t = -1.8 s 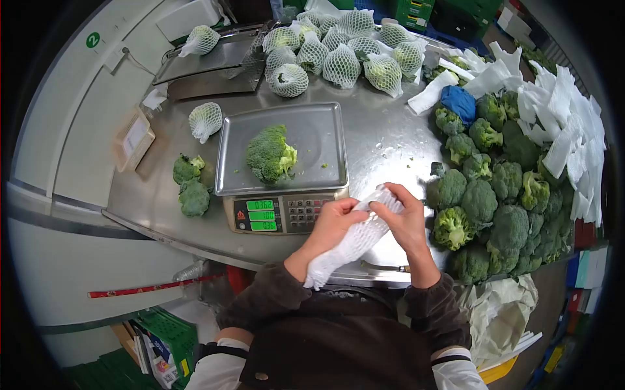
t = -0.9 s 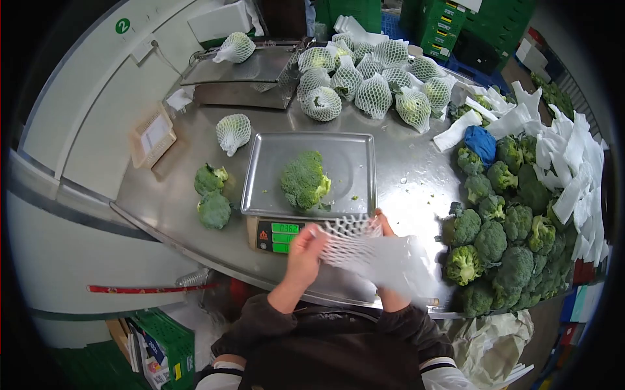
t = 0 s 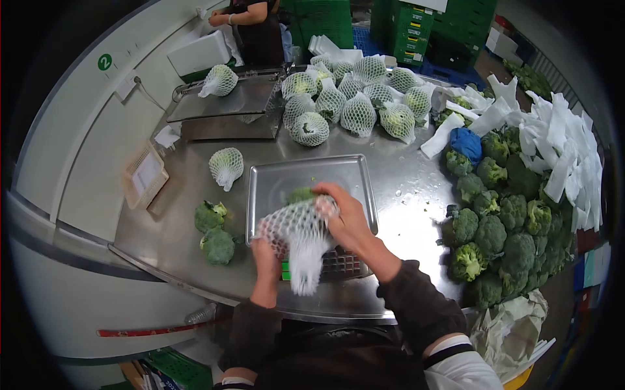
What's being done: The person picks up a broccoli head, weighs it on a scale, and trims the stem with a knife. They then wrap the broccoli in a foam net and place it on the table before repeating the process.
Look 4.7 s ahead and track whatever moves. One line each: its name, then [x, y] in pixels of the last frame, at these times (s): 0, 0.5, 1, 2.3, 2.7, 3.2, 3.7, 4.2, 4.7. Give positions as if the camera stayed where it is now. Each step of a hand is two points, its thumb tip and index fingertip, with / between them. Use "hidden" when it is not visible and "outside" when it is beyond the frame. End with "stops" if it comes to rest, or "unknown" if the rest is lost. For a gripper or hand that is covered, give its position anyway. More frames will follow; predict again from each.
broccoli head: [302, 207] [315, 274] [273, 186] [258, 173] stops
white foam net: [298, 239] [316, 280] [265, 186] [258, 173] stops
large broccoli head: [519, 255] [519, 255] [519, 255] [521, 248] [520, 248] [354, 214] stops
white foam net: [441, 136] [441, 136] [441, 136] [441, 136] [441, 136] [441, 136] [441, 136] [433, 140] [424, 267]
left hand: [261, 223]/[277, 220] [303, 270]/[322, 263] [265, 183]/[283, 172] [294, 217]/[280, 198] [403, 248]/[403, 217] [354, 215]/[336, 190] [351, 223]/[331, 193] [338, 258]/[317, 233] [420, 263]/[420, 245]
right hand: [319, 205]/[317, 191] [361, 240]/[346, 247] [324, 233]/[319, 238] [507, 252]/[536, 243] [510, 260]/[539, 248] [368, 253]/[384, 223] [439, 178]/[445, 168] [428, 154]/[426, 148] [464, 252]/[468, 245]

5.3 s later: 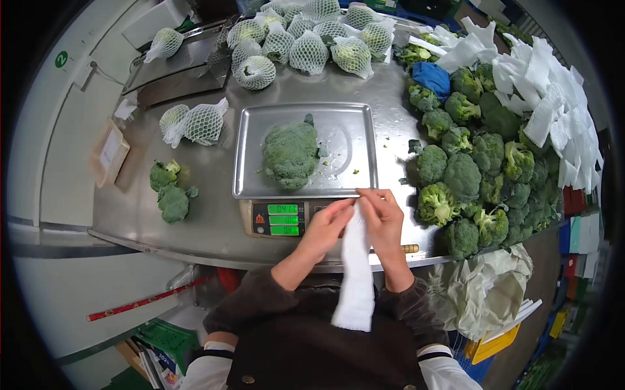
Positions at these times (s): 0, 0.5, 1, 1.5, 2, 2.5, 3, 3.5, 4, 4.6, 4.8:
large broccoli head: [291, 153] [291, 153] [273, 144] [323, 167] [360, 171] [381, 189] [403, 172] [396, 171] [384, 155] [387, 178] [394, 183]
white foam net: [355, 265] [256, 208] [250, 180] [329, 227] [369, 233] [389, 224] [406, 202] [407, 200] [413, 201] [444, 210] [454, 212]
wooden-handled knife: [405, 249] [386, 249] [403, 240] [412, 228] [432, 240] [448, 225] [445, 209] [447, 206] [450, 213] [463, 216] [462, 219]
left hand: [351, 211]/[356, 205] [264, 171]/[249, 149] [269, 140]/[268, 122] [300, 141]/[330, 146] [349, 147]/[374, 156] [387, 165]/[393, 170] [414, 167]/[404, 148] [398, 142]/[406, 151] [376, 134]/[389, 137] [399, 175]/[396, 142] [411, 186]/[404, 147]
right hand: [364, 202]/[361, 191] [400, 258]/[398, 247] [408, 256]/[407, 246] [407, 250]/[407, 242] [421, 251]/[424, 247] [438, 236]/[448, 230] [437, 220]/[445, 223] [440, 216]/[443, 218] [442, 224]/[449, 228] [450, 231]/[450, 233] [448, 232]/[449, 237]

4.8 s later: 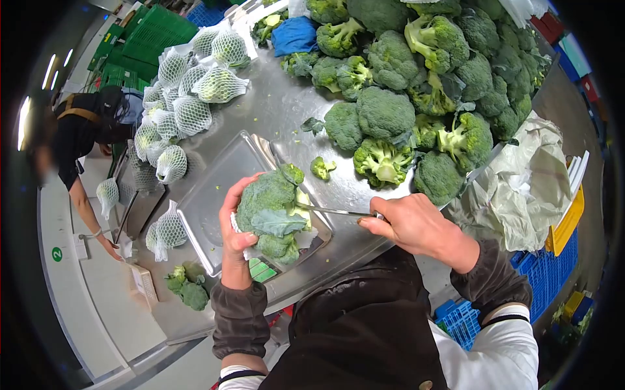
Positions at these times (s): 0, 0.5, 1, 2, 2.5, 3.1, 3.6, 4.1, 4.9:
large broccoli head: [272, 214] [287, 221] [219, 218] [222, 223] [222, 223] [222, 223] [222, 223] [203, 276] [210, 273]
white foam net: [306, 237] [253, 255] [223, 264] [258, 260] [310, 255] [269, 293] [222, 257] [211, 327] [207, 278]
wooden-handled knife: [355, 214] [364, 207] [366, 207] [350, 205] stops
small broccoli floret: [292, 174] [375, 181] [342, 200] stops
left hand: [252, 235]/[253, 176] [269, 239]/[266, 182] [205, 223]/[194, 212] [278, 258]/[280, 253] [266, 224]/[270, 204] [215, 260]/[218, 260] [218, 263]/[221, 256] [204, 274]/[215, 262] [211, 274]/[212, 259]
right hand: [364, 225]/[384, 218] [372, 215]/[390, 217] [364, 216]/[382, 212] [275, 233]/[271, 198] [270, 202]/[267, 195] [263, 251]/[262, 250] [213, 228]/[204, 218] [191, 315]/[177, 305] [231, 276]/[231, 280]

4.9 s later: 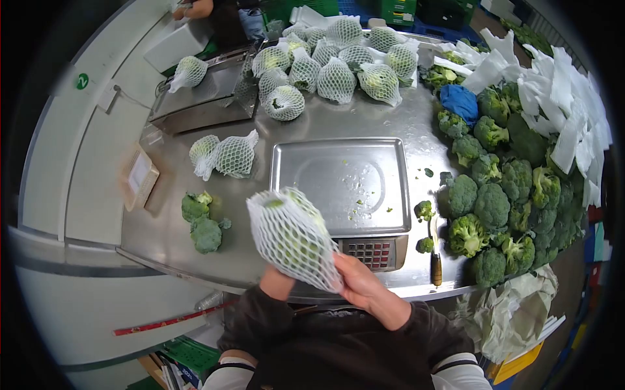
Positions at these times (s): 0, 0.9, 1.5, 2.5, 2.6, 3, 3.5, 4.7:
large broccoli head: [291, 234] [232, 125] stops
white foam net: [293, 239] [232, 125] stops
broccoli head: [491, 206] [491, 201] [365, 186] [327, 192] stops
white foam net: [568, 144] [568, 144] [568, 144] [568, 144] [568, 144] [541, 134] [394, 247] [391, 298]
left hand: [281, 234]/[293, 221] [309, 187]/[311, 178] [365, 207]/[343, 172] [420, 283]/[434, 255] [411, 286]/[419, 259] [397, 298]/[400, 275] [389, 242]/[386, 224] [394, 258]/[387, 229]
right hand: [329, 253]/[316, 256] [480, 210]/[511, 205] [359, 244]/[379, 216] [513, 193]/[524, 181] [509, 193]/[520, 179] [529, 144]/[533, 135] [395, 281]/[393, 268] [392, 241]/[389, 224]

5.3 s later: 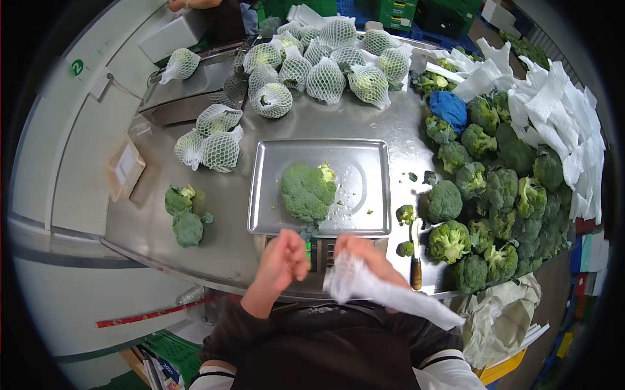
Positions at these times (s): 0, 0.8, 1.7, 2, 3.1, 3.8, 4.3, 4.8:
broccoli head: [308, 191] [308, 191] [315, 267] [293, 254] [164, 127] [155, 134] stops
white foam net: [386, 291] [313, 272] [313, 276] [289, 259] [163, 127] [155, 134] stops
broccoli head: [450, 241] [450, 241] [450, 241] [450, 241] [450, 241] [367, 209] [305, 182] [304, 182]
left hand: [276, 229]/[279, 247] [305, 271]/[319, 267] [277, 235]/[303, 242] [253, 234]/[272, 230] [166, 126]/[174, 120] [391, 245]/[361, 183] [310, 194]/[277, 161] [404, 272]/[410, 245]
right hand: [351, 241]/[336, 256] [357, 227]/[336, 229] [356, 237]/[339, 247] [339, 250]/[317, 254] [421, 236]/[429, 231] [400, 226]/[397, 214] [549, 184]/[556, 174] [422, 265]/[421, 254]

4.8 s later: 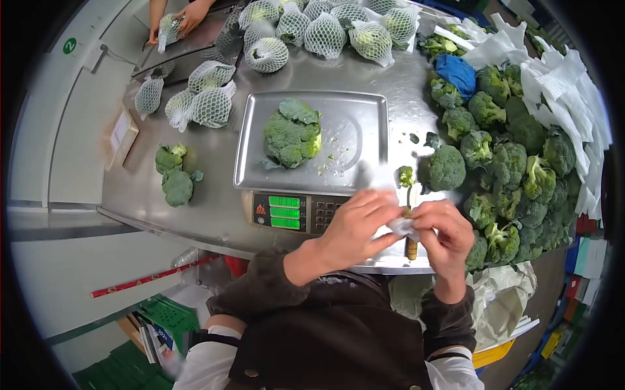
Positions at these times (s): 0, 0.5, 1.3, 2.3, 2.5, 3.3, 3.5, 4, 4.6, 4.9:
broccoli head: [292, 134] [292, 134] [292, 134] [260, 231] [247, 225] [158, 56] [166, 29] [175, 27] [166, 10] [166, 10]
white foam net: [391, 207] [299, 250] [278, 185] [229, 232] [207, 234] [155, 58] [165, 31] [173, 29] [163, 15] [163, 15]
broccoli head: [443, 168] [443, 168] [443, 168] [443, 168] [443, 168] [443, 168] [443, 168] [443, 168] [402, 159] [288, 134]
left hand: [396, 238]/[405, 208] [353, 197]/[358, 177] [275, 190]/[278, 193] [240, 185]/[258, 184] [223, 187]/[240, 180] [155, 73]/[156, 68] [160, 45]/[160, 40] [151, 44]/[155, 41] [295, 140]/[317, 122] [286, 144]/[277, 120]
right hand: [417, 231]/[417, 218] [358, 194]/[355, 182] [331, 174]/[321, 167] [304, 212]/[289, 220] [307, 194]/[281, 197] [260, 158]/[264, 143] [293, 169]/[297, 158] [408, 157]/[428, 147] [433, 168]/[413, 156] [474, 165]/[485, 153]

